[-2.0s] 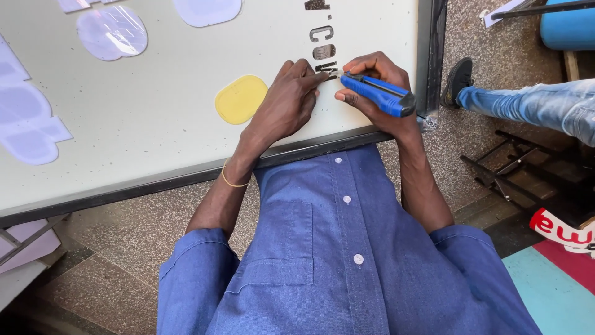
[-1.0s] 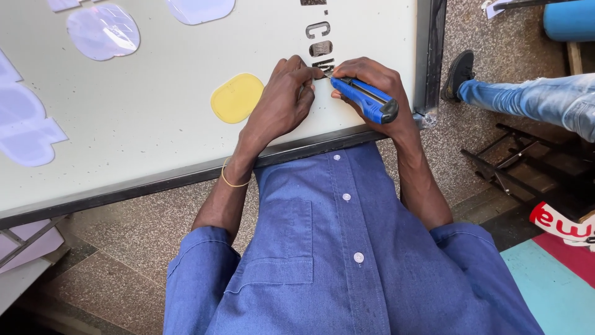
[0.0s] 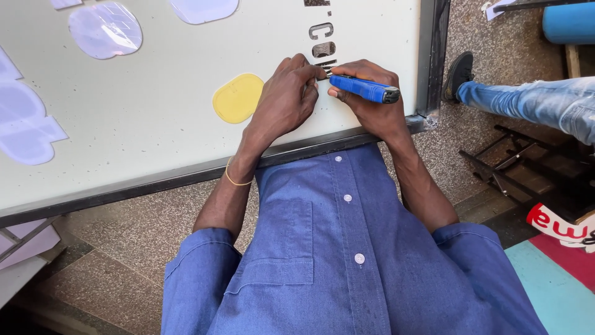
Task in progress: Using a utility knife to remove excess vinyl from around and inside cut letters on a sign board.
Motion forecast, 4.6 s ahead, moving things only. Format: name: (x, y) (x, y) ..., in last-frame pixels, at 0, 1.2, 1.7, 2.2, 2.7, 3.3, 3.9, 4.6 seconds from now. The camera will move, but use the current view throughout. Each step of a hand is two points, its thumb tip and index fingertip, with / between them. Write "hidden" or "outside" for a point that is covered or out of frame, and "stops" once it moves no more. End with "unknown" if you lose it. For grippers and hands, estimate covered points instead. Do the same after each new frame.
blue utility knife: (363, 88) (367, 94) (364, 104) (362, 103) (361, 103) (361, 104) (376, 91) (375, 88)
left hand: (309, 87)/(323, 78) (316, 87)/(313, 82) (306, 100)/(324, 79) (303, 97)/(324, 79) (304, 97)/(323, 79) (304, 95)/(322, 82) (317, 71)/(315, 74) (315, 74)/(327, 63)
right hand: (327, 90)/(332, 72) (333, 92)/(335, 74) (339, 97)/(336, 75) (337, 98)/(335, 77) (333, 97)/(329, 79) (331, 98)/(327, 82) (343, 92)/(344, 70) (343, 88)/(345, 65)

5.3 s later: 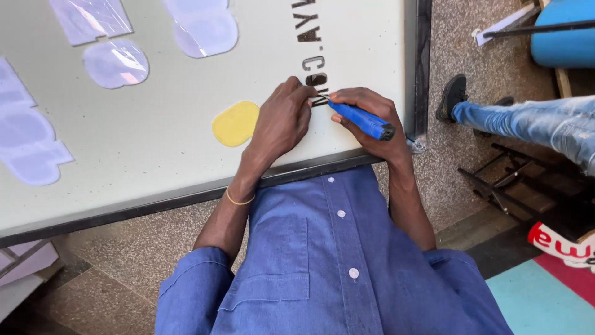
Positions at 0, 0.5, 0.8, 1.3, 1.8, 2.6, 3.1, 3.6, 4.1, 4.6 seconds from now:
blue utility knife: (359, 118) (357, 118) (356, 120) (356, 116) (352, 118) (364, 107) (358, 106) (361, 101) (360, 96) (352, 102)
left hand: (306, 103)/(315, 96) (307, 102)/(315, 98) (307, 102)/(315, 97) (305, 101)/(315, 97) (306, 102)/(316, 98) (311, 103)/(309, 99) (322, 127)/(318, 102) (324, 125)/(318, 98) (330, 124)/(322, 100) (324, 124)/(322, 101)
right hand: (332, 114)/(331, 101) (331, 115)/(329, 99) (330, 113)/(327, 96) (327, 112)/(326, 95) (324, 112)/(323, 96) (331, 104)/(340, 86) (330, 107)/(331, 90) (336, 108)/(333, 86) (336, 106)/(328, 86) (332, 110)/(320, 88)

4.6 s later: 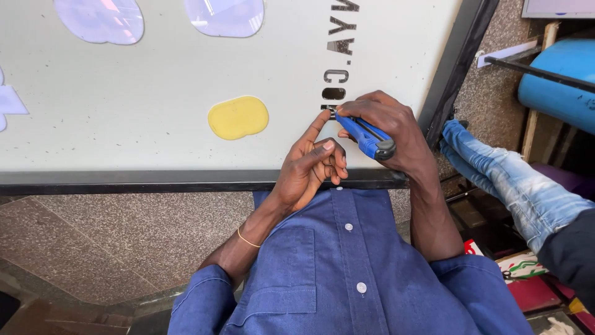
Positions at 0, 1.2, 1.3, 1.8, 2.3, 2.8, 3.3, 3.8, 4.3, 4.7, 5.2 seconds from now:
blue utility knife: (363, 134) (373, 137) (368, 139) (355, 149) (347, 146) (359, 122) (351, 143) (355, 128) (364, 144) (378, 140) (369, 143)
left hand: (329, 145)/(330, 113) (311, 127)/(308, 97) (311, 126)/(308, 97) (307, 125)/(309, 99) (308, 125)/(313, 100) (307, 128)/(312, 99) (311, 129)/(313, 102) (308, 129)/(312, 101) (308, 126)/(311, 97) (315, 128)/(323, 102) (316, 129)/(322, 105)
right hand: (341, 134)/(336, 110) (341, 130)/(343, 113) (334, 132)/(337, 117) (324, 144)/(323, 130) (320, 137)/(316, 124) (326, 125)/(331, 108) (322, 134)/(325, 120) (333, 127)/(334, 116) (333, 141)/(336, 128) (346, 135)/(354, 119) (338, 134)/(348, 121)

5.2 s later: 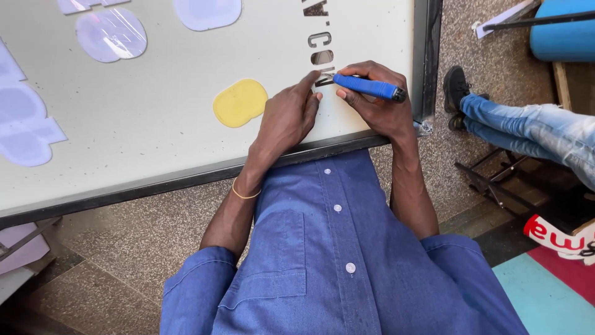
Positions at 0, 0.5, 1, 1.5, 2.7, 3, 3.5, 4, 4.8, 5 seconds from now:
blue utility knife: (368, 87) (357, 96) (350, 101) (375, 76) (401, 53) (428, 46) (448, 27) (435, 16) (363, 24) (359, 21)
left hand: (316, 94)/(317, 74) (314, 90)/(316, 75) (313, 90)/(315, 76) (315, 82)/(309, 83) (317, 91)/(318, 83) (328, 88)/(316, 82) (329, 77)/(321, 88) (327, 74)/(318, 80) (371, 73)/(331, 78) (371, 63)/(331, 65)
right hand: (336, 89)/(341, 72) (330, 97)/(331, 79) (326, 99)/(323, 80) (344, 79)/(352, 65) (368, 68)/(392, 39) (410, 63)/(404, 32) (431, 46)/(423, 25) (414, 32)/(412, 6) (354, 49)/(341, 40) (347, 50)/(337, 38)

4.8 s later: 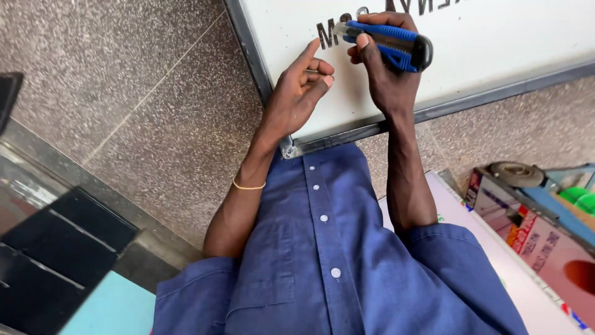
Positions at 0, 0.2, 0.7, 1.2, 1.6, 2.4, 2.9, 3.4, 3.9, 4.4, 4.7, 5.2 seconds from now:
blue utility knife: (384, 43) (385, 40) (380, 37) (370, 41) (364, 45) (364, 50) (378, 44) (372, 43) (360, 37) (360, 38) (359, 51) (352, 52)
left hand: (330, 80)/(318, 41) (338, 77)/(330, 41) (344, 73)/(324, 38) (347, 82)/(323, 40) (347, 88)/(325, 41) (348, 80)/(330, 37) (342, 85)/(326, 46) (336, 74)/(325, 42) (337, 76)/(322, 39) (333, 72)/(325, 39) stops
right hand: (363, 36)/(369, 23) (361, 30)/(369, 21) (351, 32)/(360, 17) (342, 35)/(352, 20) (338, 41)/(349, 25) (339, 44)/(347, 29) (355, 33)/(361, 23) (345, 36)/(355, 24) (332, 33)/(338, 20) (336, 29)/(345, 24) (336, 42)/(344, 34) (329, 45)/(334, 37)

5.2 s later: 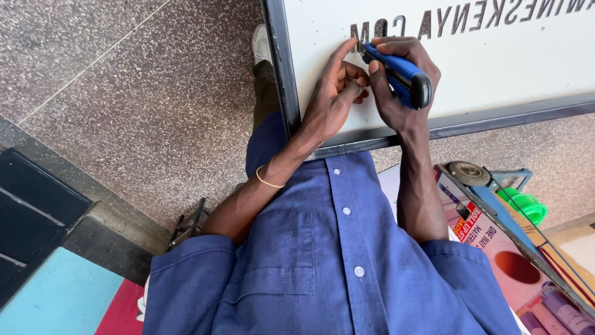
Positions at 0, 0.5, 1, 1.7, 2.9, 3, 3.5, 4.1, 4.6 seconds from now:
blue utility knife: (397, 72) (418, 62) (395, 57) (413, 59) (408, 57) (408, 58) (406, 64) (398, 58) (400, 53)
left hand: (360, 80)/(356, 40) (361, 82)/(356, 41) (361, 79)/(357, 40) (360, 82)/(353, 44) (359, 82)/(352, 43) (360, 81)/(353, 45) (356, 75)/(344, 38) (352, 71)/(345, 48) (354, 69)/(345, 41)
right hand: (375, 61)/(381, 53) (393, 50)/(399, 41) (372, 45)/(374, 42) (389, 43)/(393, 38) (384, 42)/(390, 38) (388, 40)/(395, 37) (390, 46)/(394, 39) (375, 43)/(381, 37) (375, 39)/(384, 28)

